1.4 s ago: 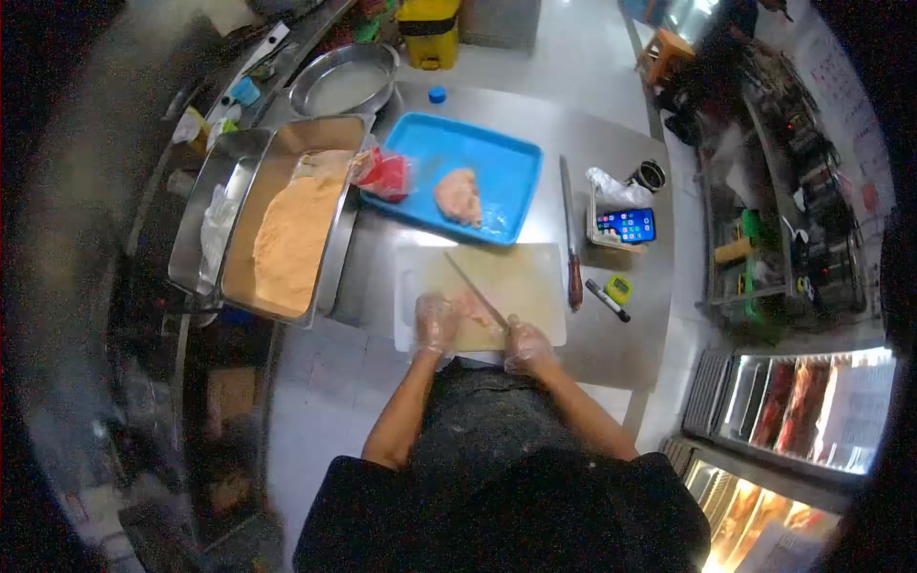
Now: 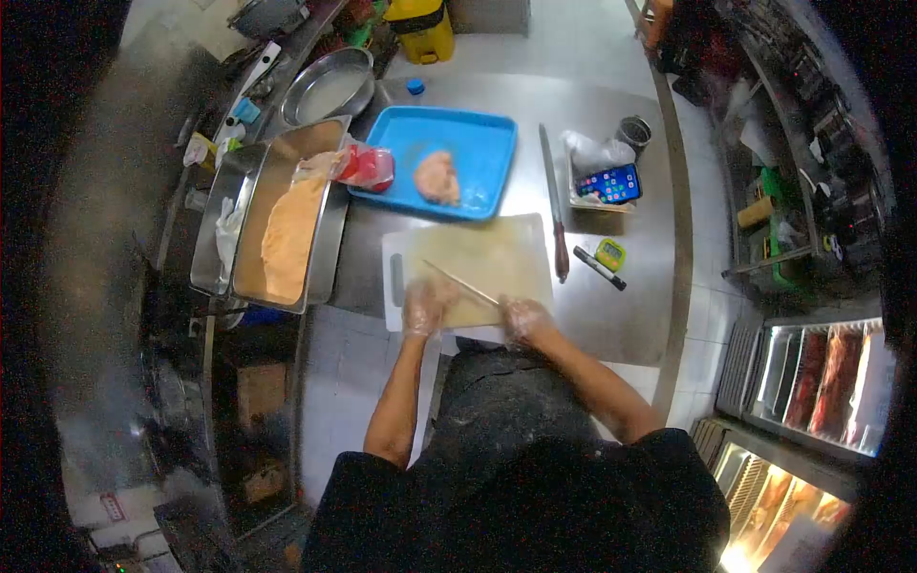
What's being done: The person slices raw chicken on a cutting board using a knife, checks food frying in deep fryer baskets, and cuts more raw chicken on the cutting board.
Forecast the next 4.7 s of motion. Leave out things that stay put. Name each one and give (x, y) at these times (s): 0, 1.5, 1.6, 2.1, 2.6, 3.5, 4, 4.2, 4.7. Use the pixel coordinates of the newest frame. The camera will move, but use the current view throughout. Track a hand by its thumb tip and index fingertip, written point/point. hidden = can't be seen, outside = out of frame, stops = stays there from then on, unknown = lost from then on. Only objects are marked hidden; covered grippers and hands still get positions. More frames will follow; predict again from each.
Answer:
yellow-handled kitchen knife: (473, 289) (516, 277) (517, 275) (525, 272) stops
handful of raw chicken pieces: (446, 292) (419, 259) (381, 222) (335, 159) (341, 159) hidden hidden hidden hidden
left hand: (450, 291)/(443, 285) (431, 248)/(430, 253) (391, 214)/(399, 216) (337, 150)/(341, 151) (341, 156)/(334, 156) (336, 152)/(340, 150) (434, 287)/(435, 280) (455, 319)/(455, 313) (464, 323)/(469, 318)
right hand: (504, 312)/(509, 310) (524, 305)/(530, 305) (523, 305)/(529, 305) (522, 304)/(531, 306) (520, 302)/(529, 307) stops

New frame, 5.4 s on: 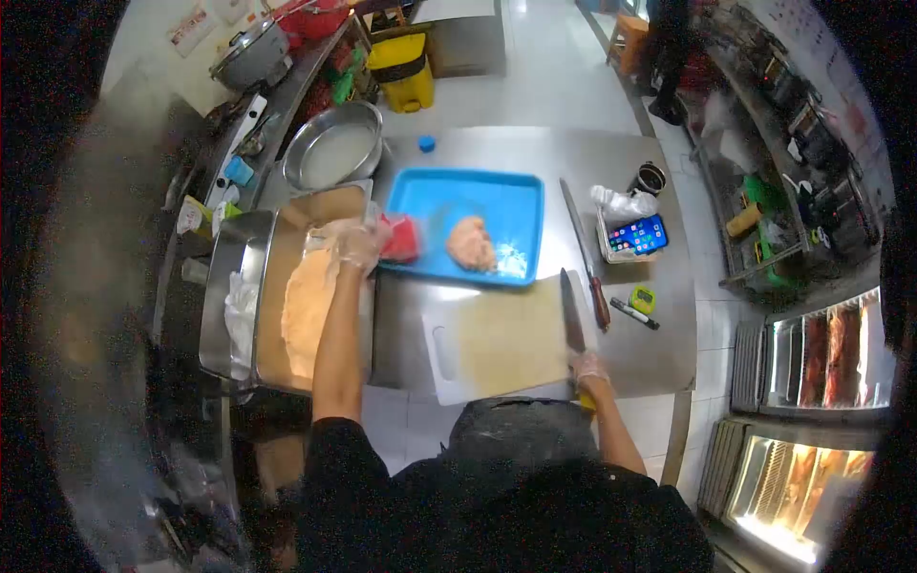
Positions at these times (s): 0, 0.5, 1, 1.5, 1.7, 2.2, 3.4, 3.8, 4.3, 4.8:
yellow-handled kitchen knife: (573, 324) (577, 327) (580, 326) (581, 330) (582, 328) (573, 330) (559, 347) (547, 345) (533, 332) (529, 337)
raw chicken strip: hidden hidden hidden (447, 226) (460, 223) (496, 216) (522, 357) (516, 348) (516, 351) (518, 356)
left hand: (379, 233)/(370, 235) (392, 220)/(381, 213) (485, 232)/(486, 232) (458, 236)/(459, 234) (483, 236)/(483, 227) (489, 233)/(487, 228) (504, 364)/(493, 364) (537, 356)/(527, 346) (536, 354)/(527, 350) (523, 358)/(517, 352)
right hand: (576, 363)/(576, 358) (571, 362)/(578, 361) (573, 355)/(578, 359) (575, 355)/(582, 360) (575, 358)/(581, 360) (571, 363)/(566, 361) (582, 378)/(585, 379) (573, 375)/(576, 377) (561, 365)/(560, 362) (555, 368)/(555, 367)

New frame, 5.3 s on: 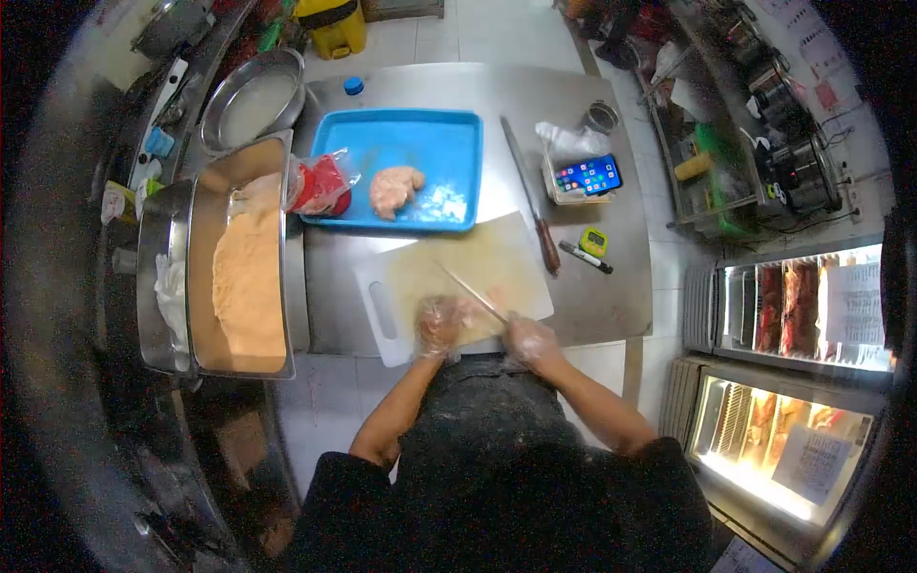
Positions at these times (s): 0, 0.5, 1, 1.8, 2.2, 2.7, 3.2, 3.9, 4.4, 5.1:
yellow-handled kitchen knife: (481, 299) (495, 313) (506, 337) (479, 298) (499, 333) (434, 318) (468, 321) (442, 325) (424, 313) (472, 302)
raw chicken strip: (468, 308) (465, 310) (469, 309) (467, 305) (470, 306) (479, 302) (474, 302) (470, 300) (471, 302) (487, 301)
left hand: (465, 310)/(463, 305) (453, 313)/(449, 305) (447, 312)/(439, 306) (446, 317)/(441, 325) (431, 318)/(425, 322) (422, 327)/(417, 325) (415, 329)/(409, 328) (415, 332)/(408, 329) (425, 338)/(418, 334) (424, 322)/(417, 322)
right hand: (511, 333)/(514, 331) (525, 348)/(528, 344) (534, 366)/(537, 363) (506, 339)/(510, 334) (532, 364)/(536, 362) (468, 348)/(469, 341) (495, 361)/(500, 360) (475, 348)/(478, 348) (460, 338)/(460, 338) (505, 332)/(509, 328)

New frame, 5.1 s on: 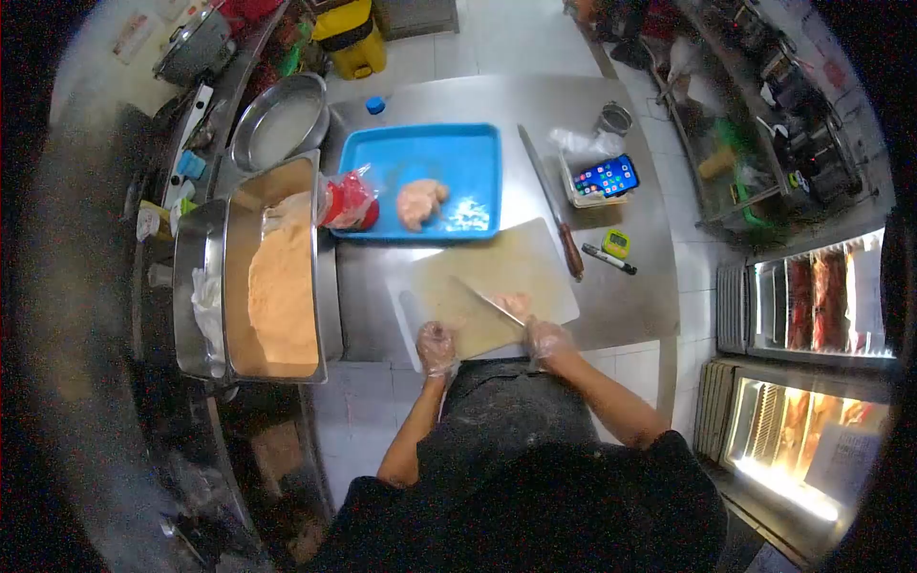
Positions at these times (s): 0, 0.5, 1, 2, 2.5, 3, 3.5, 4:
yellow-handled kitchen knife: (497, 307) (521, 308) (515, 288) (546, 283) stops
raw chicken strip: (512, 305) (497, 304) (474, 318) (298, 194) hidden hidden hidden hidden
long raw chicken strip: hidden hidden hidden hidden hidden hidden (438, 186) (404, 184)
left hand: (451, 327)/(445, 328) (483, 312)/(474, 310) (485, 316)/(474, 303) (304, 174)/(306, 188) (319, 185)/(315, 192) (424, 182)/(416, 174) (444, 193)/(437, 191) (412, 174)/(437, 177)
right hand: (530, 335)/(534, 331) (546, 343)/(552, 339) (538, 322)/(544, 318) (555, 319)/(565, 316) stops

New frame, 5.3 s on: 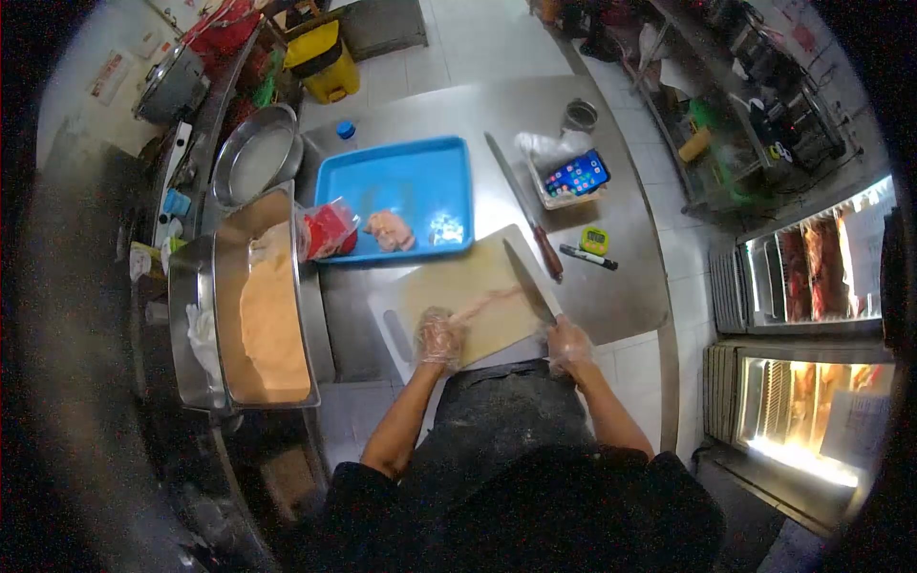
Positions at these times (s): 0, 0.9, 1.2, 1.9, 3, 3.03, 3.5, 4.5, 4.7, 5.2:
yellow-handled kitchen knife: (534, 289) (527, 314) (515, 307) (481, 296) (472, 315) (476, 319) (460, 322) (485, 324) (502, 321) (480, 337)
long raw chicken strip: (480, 304) (468, 316) (467, 315) (478, 308) (488, 306) (487, 308) (480, 314) (479, 301) (481, 302) (436, 330)
left hand: (460, 323)/(452, 315) (484, 309)/(480, 302) (483, 314)/(479, 305) (475, 317)/(466, 314) (461, 330)/(452, 326) (461, 329)/(452, 326) (450, 332)/(441, 329) (451, 329)/(442, 326) (447, 319)/(448, 321) (387, 324)/(396, 322)
right hand: (547, 329)/(557, 325) (554, 347)/(556, 342) (544, 346)/(542, 332) (512, 326)/(515, 324) (496, 351)/(494, 342) (497, 352)/(496, 343) (479, 349)/(481, 348) (507, 357)/(514, 353) (526, 355)/(531, 354) (513, 361)/(517, 360)

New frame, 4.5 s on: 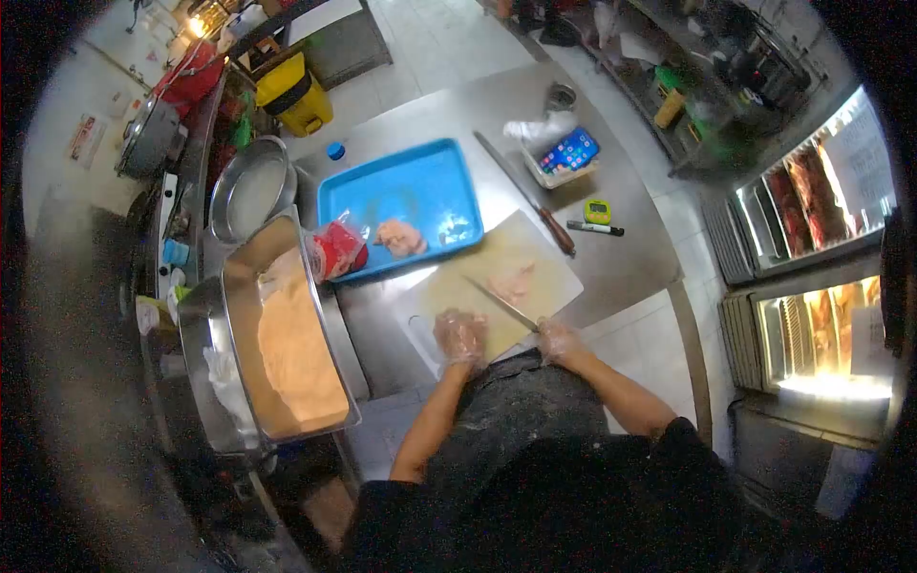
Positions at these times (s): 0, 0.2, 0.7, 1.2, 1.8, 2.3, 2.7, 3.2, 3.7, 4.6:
yellow-handled kitchen knife: (512, 309) (527, 303) (510, 321) (522, 318) (503, 295) (506, 303) (497, 305) (486, 295) (506, 327) (484, 315)
long raw chicken strip: (502, 288) (504, 289) (464, 325) (468, 301) (501, 291) stops
left hand: (480, 320)/(470, 320) (474, 311)/(474, 314) (415, 328)/(423, 325) (472, 303)/(454, 296) (489, 310)/(480, 300) (482, 322)/(478, 306) (479, 323)/(475, 312) (479, 322)/(474, 316) (477, 326)/(475, 324) (472, 328)/(468, 329)
right hand: (540, 336)/(545, 332) (558, 331)/(561, 329) (547, 338)/(550, 336) (549, 334)/(553, 330) (534, 322)/(538, 319) (535, 329)/(536, 327) (521, 340)/(521, 331) (510, 329)/(509, 314) (531, 353)/(533, 350) (513, 340)/(521, 341)

